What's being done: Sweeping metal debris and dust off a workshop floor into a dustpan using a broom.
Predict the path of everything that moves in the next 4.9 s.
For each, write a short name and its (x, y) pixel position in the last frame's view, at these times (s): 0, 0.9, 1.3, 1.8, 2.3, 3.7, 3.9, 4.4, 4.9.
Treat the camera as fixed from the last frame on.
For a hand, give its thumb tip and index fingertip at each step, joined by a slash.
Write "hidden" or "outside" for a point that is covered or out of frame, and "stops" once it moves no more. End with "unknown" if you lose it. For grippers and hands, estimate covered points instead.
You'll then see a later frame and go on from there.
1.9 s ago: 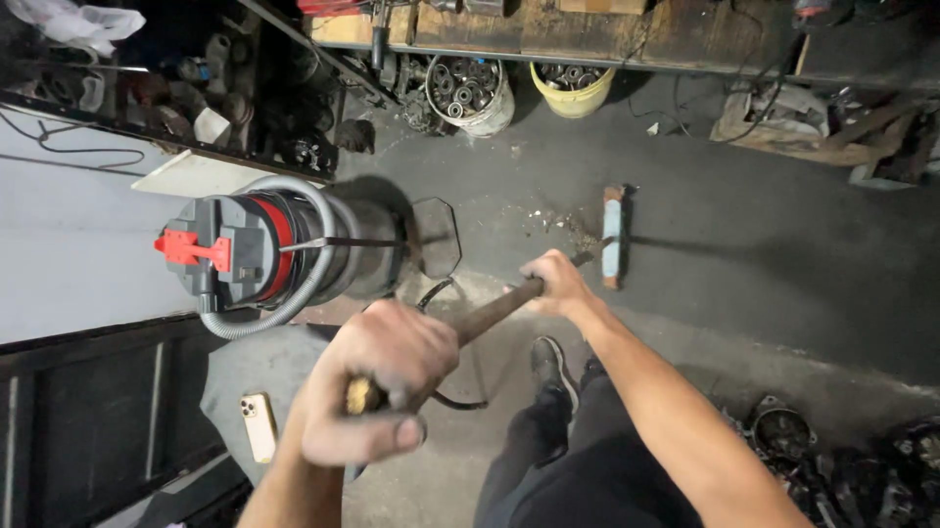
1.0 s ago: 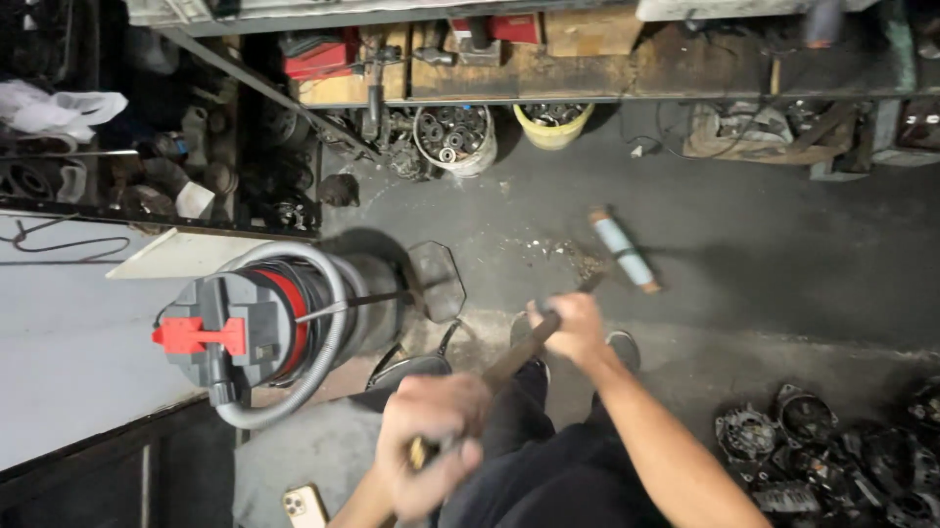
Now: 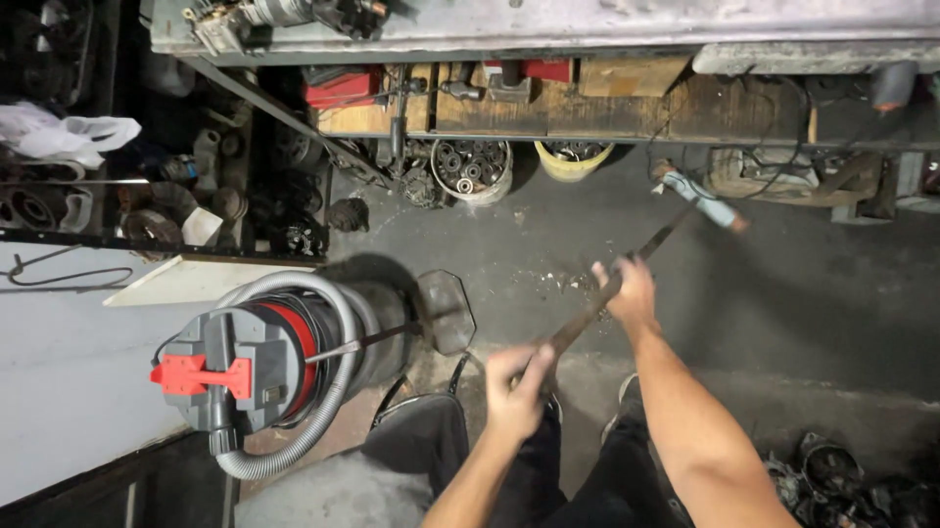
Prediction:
wooden-handled broom with light blue head: (613, 286) (501, 327) (580, 352) (627, 327) (564, 258) (675, 341) (670, 327) (650, 317) (689, 369)
long-handled metal dustpan: (444, 312) (444, 312) (444, 312) (436, 311) (435, 301) (444, 310) (468, 294) (496, 304) (497, 314)
left hand: (547, 349)/(541, 376) (515, 460)/(492, 497) outside/(692, 523) (375, 351)/(352, 336) (370, 354)/(355, 346) (435, 359)/(413, 358) (461, 347)/(439, 345) (507, 353)/(479, 352) (509, 354)/(488, 351)
right hand: (593, 267)/(614, 273) (483, 329)/(496, 317) (567, 346)/(579, 347) (618, 339)/(614, 314) (567, 273)/(572, 272) (711, 378)/(703, 372) (713, 368)/(700, 363) (678, 349)/(671, 351) (711, 403)/(711, 389)

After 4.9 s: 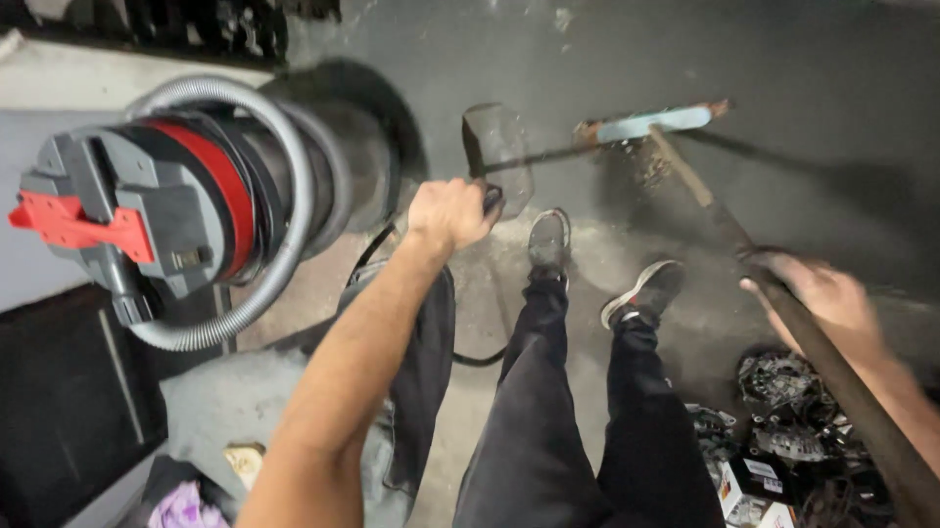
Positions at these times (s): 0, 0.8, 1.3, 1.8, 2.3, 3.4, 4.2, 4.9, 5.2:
wooden-handled broom with light blue head: (739, 245) (809, 200) (804, 199) (859, 235) (842, 251) (769, 255) (636, 218) (573, 224) (615, 175)
long-handled metal dustpan: (495, 154) (488, 147) (529, 109) (547, 113) (571, 108) (548, 133) (547, 123) (529, 121) (530, 135)
left hand: (502, 204)/(475, 199) (514, 195)/(485, 194) (563, 185)/(536, 178) (605, 193)/(576, 186) (650, 163)/(616, 164) (656, 170)/(648, 173) (665, 155)/(650, 154) (574, 161)/(554, 163) (521, 215)/(506, 223)
right hand: (755, 290)/(760, 273) (813, 244)/(826, 246) (778, 258)/(779, 238) (853, 283)/(853, 280) (847, 320)/(827, 296) (756, 290)/(761, 277) (629, 261)/(628, 249) (582, 244)/(573, 247) (628, 206)/(620, 201)

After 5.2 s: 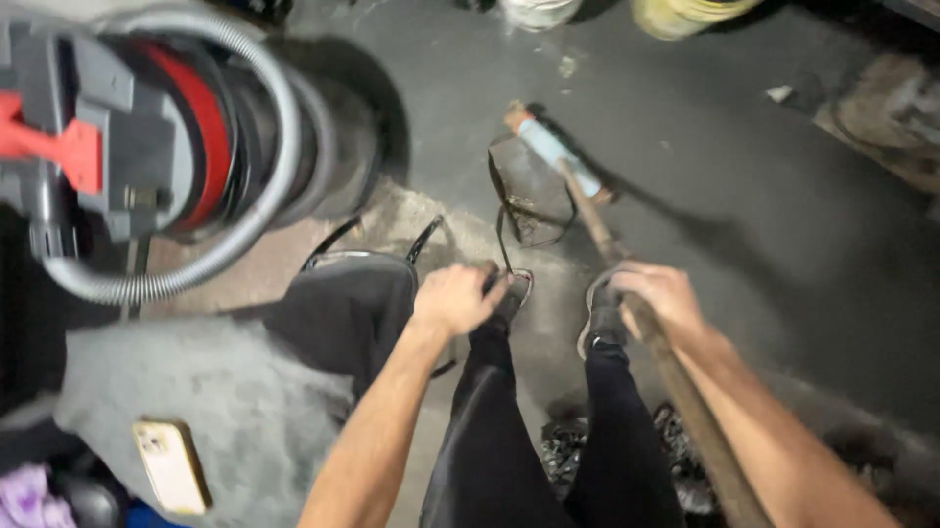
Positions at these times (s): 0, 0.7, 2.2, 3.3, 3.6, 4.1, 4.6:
wooden-handled broom with light blue head: (613, 257) (615, 218) (629, 155) (686, 246) (683, 311) (779, 374) (787, 391)
long-handled metal dustpan: (530, 194) (501, 252) (500, 248) (532, 258) (542, 283) (582, 252) (566, 240)
left hand: (511, 280)/(492, 282) (467, 399)/(462, 407) (483, 395)/(475, 401) (505, 392)/(492, 394) (530, 365)/(506, 364) (654, 295)/(621, 294) (665, 290)/(634, 291)
right hand: (621, 291)/(614, 284) (641, 247)/(617, 245) (653, 196)/(632, 195) (718, 289)/(687, 279) (721, 358)/(687, 345) (761, 414)/(760, 391) (766, 425)/(769, 411)

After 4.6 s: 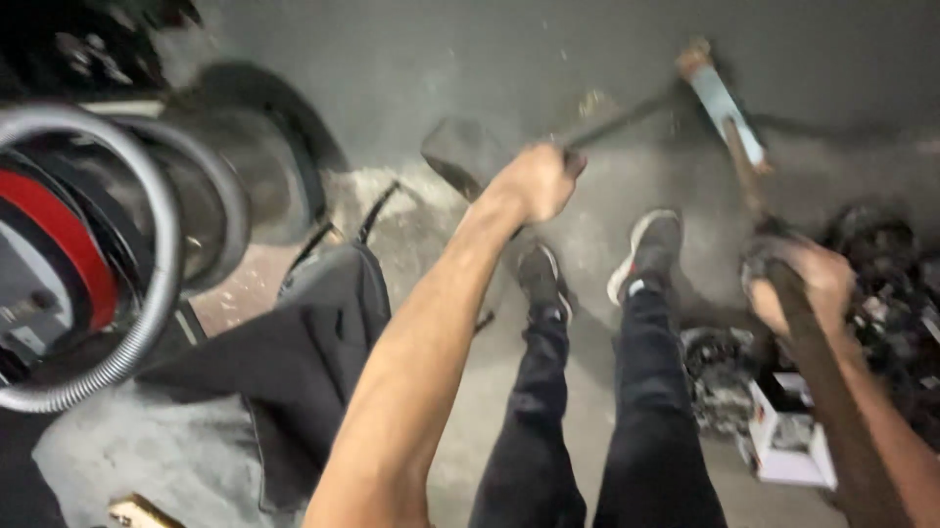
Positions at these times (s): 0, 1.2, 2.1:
wooden-handled broom with light blue head: (765, 223) (542, 270) (576, 263)
long-handled metal dustpan: (464, 158) (430, 244) (458, 311)
left hand: (582, 168)/(561, 183) (458, 298)/(455, 304) (456, 457)/(453, 466)
right hand: (754, 269)/(754, 253) (559, 293)/(552, 299) (627, 290)/(592, 292)

